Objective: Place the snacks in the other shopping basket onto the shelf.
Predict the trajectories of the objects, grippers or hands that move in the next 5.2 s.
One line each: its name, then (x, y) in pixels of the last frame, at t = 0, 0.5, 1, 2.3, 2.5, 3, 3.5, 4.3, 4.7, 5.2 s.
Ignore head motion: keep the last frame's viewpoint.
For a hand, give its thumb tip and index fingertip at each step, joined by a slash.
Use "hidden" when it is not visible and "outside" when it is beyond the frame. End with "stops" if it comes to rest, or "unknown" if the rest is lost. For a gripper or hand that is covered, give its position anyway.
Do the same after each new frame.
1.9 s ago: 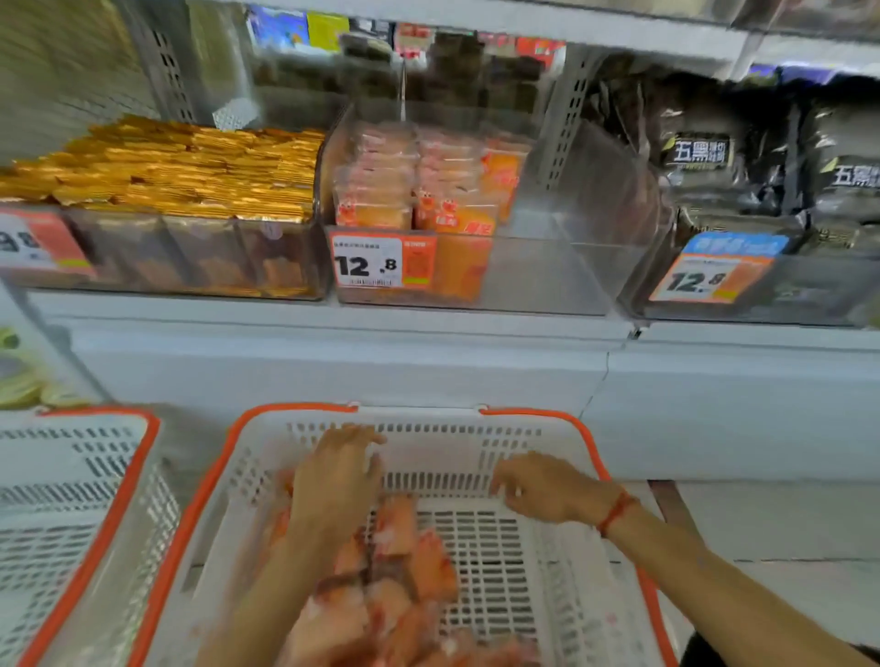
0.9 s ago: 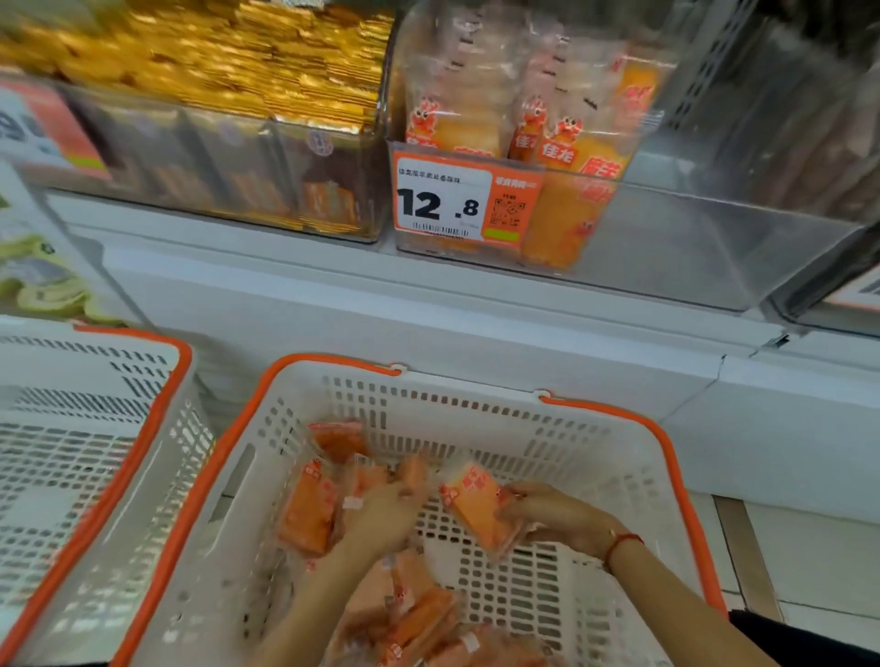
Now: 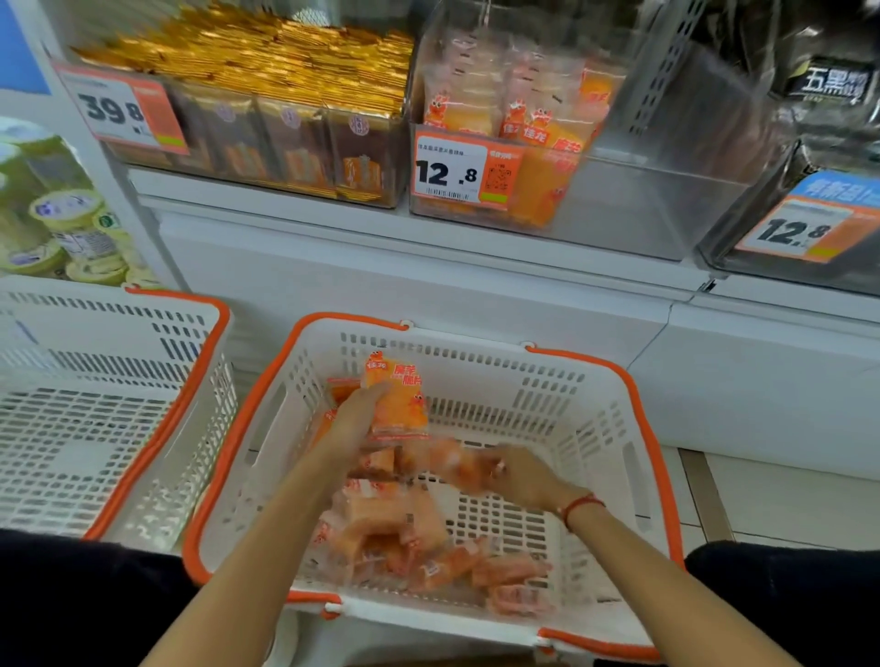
stack of orange snack packets: (396, 399) (428, 381) (426, 362) (346, 370) (377, 368) (454, 367) (481, 330) (736, 32) outside (610, 112)
orange snack packet: hidden hidden hidden (429, 428) (481, 384) (500, 330) (545, 292) (777, 18) outside (610, 121)
left hand: (393, 378)/(401, 386) (405, 349)/(436, 374) (418, 346)/(417, 341) (331, 346)/(335, 366) (368, 343)/(363, 360) (448, 324)/(471, 340) (482, 302)/(468, 303) (698, 106)/outside (633, 46)/(631, 36) (562, 120)/(550, 118)
right hand: (477, 477)/(488, 484) (467, 376)/(445, 350) (436, 397)/(456, 366) (430, 449)/(428, 439) (485, 408)/(479, 382) (536, 346)/(491, 325) (548, 310)/(552, 284) (661, 154)/(638, 90) (713, 50)/outside (590, 153)/(598, 132)

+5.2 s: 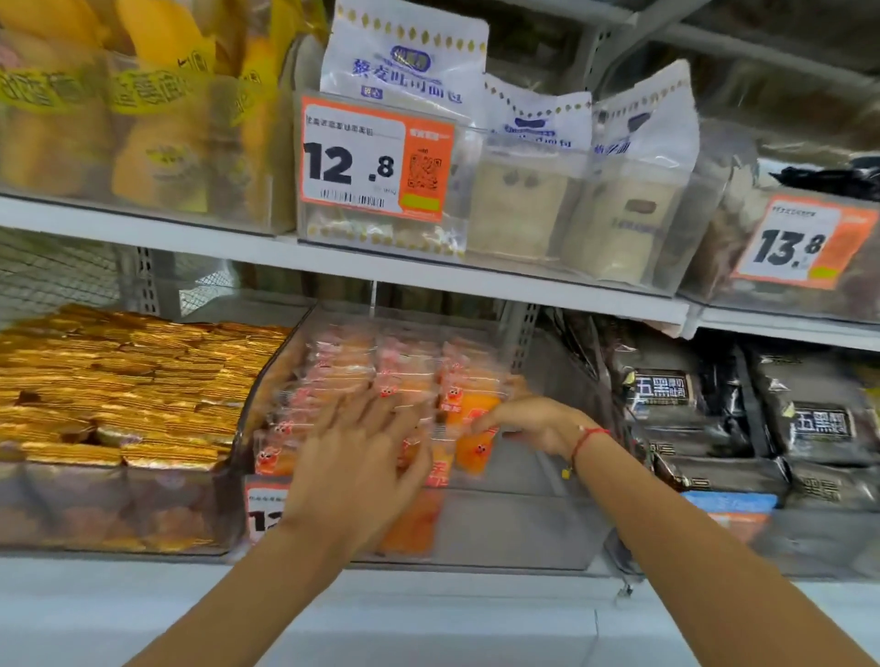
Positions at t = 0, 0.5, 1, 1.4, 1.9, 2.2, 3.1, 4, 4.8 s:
orange snack packet: (476, 429) (463, 433) (460, 420) stops
left hand: (424, 440)/(416, 423) (424, 440)/(416, 414) (435, 440)/(425, 395) (206, 648)/(228, 622) outside outside outside outside outside/(283, 632)
right hand: (468, 438)/(473, 412) (459, 415)/(475, 400) (475, 431)/(517, 376) outside/(382, 666) outside outside outside outside outside/(314, 623)

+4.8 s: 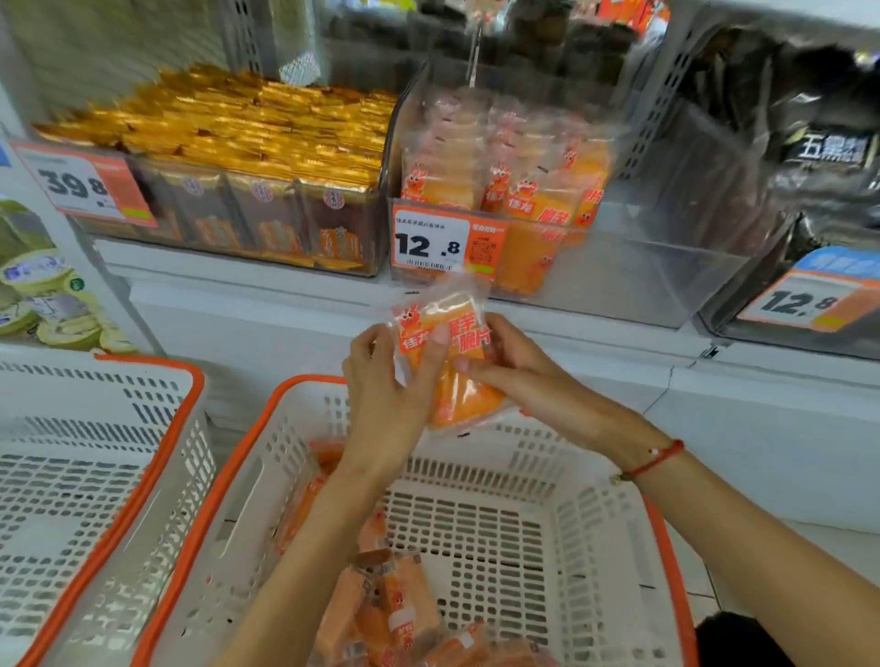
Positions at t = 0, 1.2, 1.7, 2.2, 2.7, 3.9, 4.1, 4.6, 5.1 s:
stack of orange snack packets: (451, 358) (584, 214) (582, 215) (588, 225) stops
stack of orange snack packets: hidden hidden hidden (307, 518) (300, 496) (294, 439) (361, 449) (521, 349) (664, 146)
orange snack packet: hidden hidden hidden (365, 511) (365, 511) (393, 492) (433, 436) (560, 354) (683, 154)
left hand: (435, 329)/(427, 323) (532, 188)/(529, 185) (547, 182)/(545, 170) (253, 436)/(244, 397) (258, 489)/(233, 449) (283, 416)/(301, 427) (341, 414)/(365, 423) (508, 286)/(525, 315) (690, 41)/(655, 75)
right hand: (451, 359)/(450, 320) (589, 218)/(584, 145) (596, 214)/(592, 150) (444, 431)/(425, 432) (276, 521)/(290, 496) (391, 492)/(397, 506) (462, 431)/(443, 455) (541, 347)/(524, 333) (664, 181)/(697, 122)

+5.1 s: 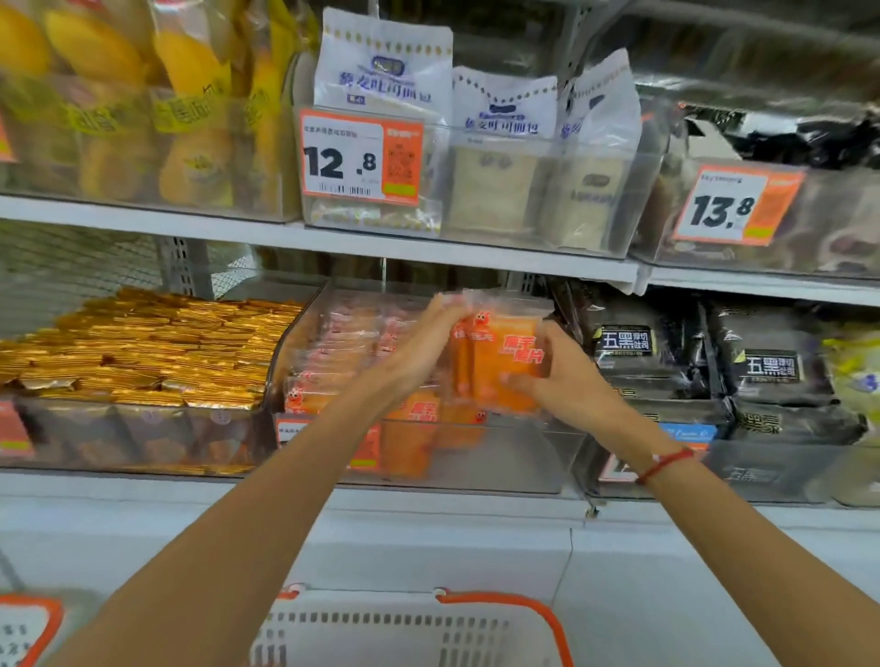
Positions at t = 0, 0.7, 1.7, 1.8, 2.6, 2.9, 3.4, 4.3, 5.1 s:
stack of orange snack packets: (488, 360) (467, 421) (456, 427) (458, 428) (465, 424) stops
orange snack packet: (507, 362) (467, 431) (456, 439) (458, 438) stops
left hand: (483, 297)/(478, 306) (437, 368)/(463, 367) (387, 392)/(398, 383) (387, 388)/(398, 381) (243, 520)/(253, 477) outside outside outside (315, 651)/(314, 622)
right hand: (500, 381)/(514, 337) (479, 415)/(490, 383) (455, 400)/(450, 373) (463, 404)/(458, 377) (355, 552)/(334, 536) outside outside outside outside

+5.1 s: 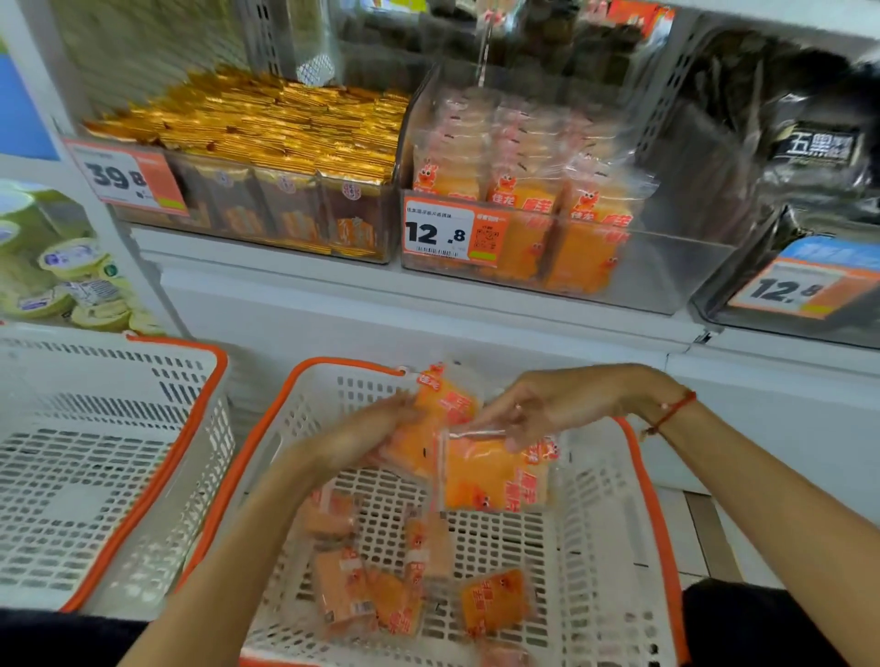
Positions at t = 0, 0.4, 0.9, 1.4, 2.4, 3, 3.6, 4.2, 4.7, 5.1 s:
stack of orange snack packets: (430, 419) (498, 425) (570, 305) (665, 184) (628, 181) (626, 178) (624, 179) (650, 162) stops
orange snack packet: (495, 472) (509, 427) (589, 304) (694, 177) (633, 182) (629, 180) (626, 182) (650, 166) stops
left hand: (437, 403)/(426, 390) (498, 400)/(483, 397) (639, 325)/(574, 293) (668, 196)/(662, 127) (644, 176)/(642, 136) (631, 145)/(648, 116) (626, 148)/(638, 120) (606, 137)/(622, 116) (389, 473)/(398, 467) (438, 557)/(413, 546)
right hand: (501, 453)/(461, 434) (506, 344)/(526, 301) (575, 318)/(602, 209) (682, 201)/(692, 80) (712, 208)/(732, 160) (709, 208)/(726, 162) (708, 211)/(725, 166) (720, 216)/(726, 175) (504, 519)/(498, 501) (505, 641)/(524, 616)

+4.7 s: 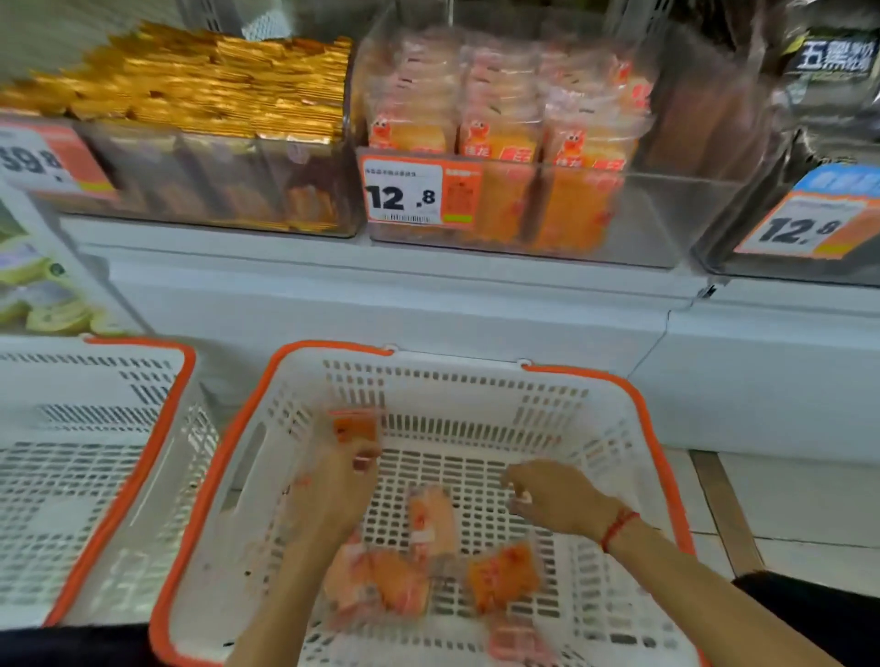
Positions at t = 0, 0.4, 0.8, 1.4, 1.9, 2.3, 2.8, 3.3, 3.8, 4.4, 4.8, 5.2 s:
orange snack packet: (432, 521) (434, 518) (425, 441) (472, 323) (544, 236) (717, 103) (702, 34) (666, 44) (633, 118) (632, 134) (647, 118) (647, 118)
orange snack packet: (502, 575) (499, 574) (521, 450) (547, 334) (576, 239) (759, 91) (720, 38) (671, 52) (633, 126) (629, 146) (647, 126) (647, 126)
left hand: (380, 461)/(389, 454) (440, 539)/(415, 529) (420, 432)/(399, 404) (482, 300)/(501, 326) (526, 204)/(532, 184) (670, 126)/(650, 58) (702, 31)/(687, 52) (659, 38)/(633, 60) (645, 113)/(643, 59) (636, 111)/(633, 44) (521, 147)/(543, 118) (350, 484)/(360, 472)
right hand: (504, 497)/(497, 479) (514, 617)/(532, 592) (504, 456)/(495, 446) (527, 326)/(510, 322) (552, 239)/(563, 175) (749, 121)/(741, 8) outside (744, 114)/(758, 88) (717, 138)/(750, 90) (714, 144)/(751, 85) (657, 199)/(652, 188) (447, 525)/(442, 505)

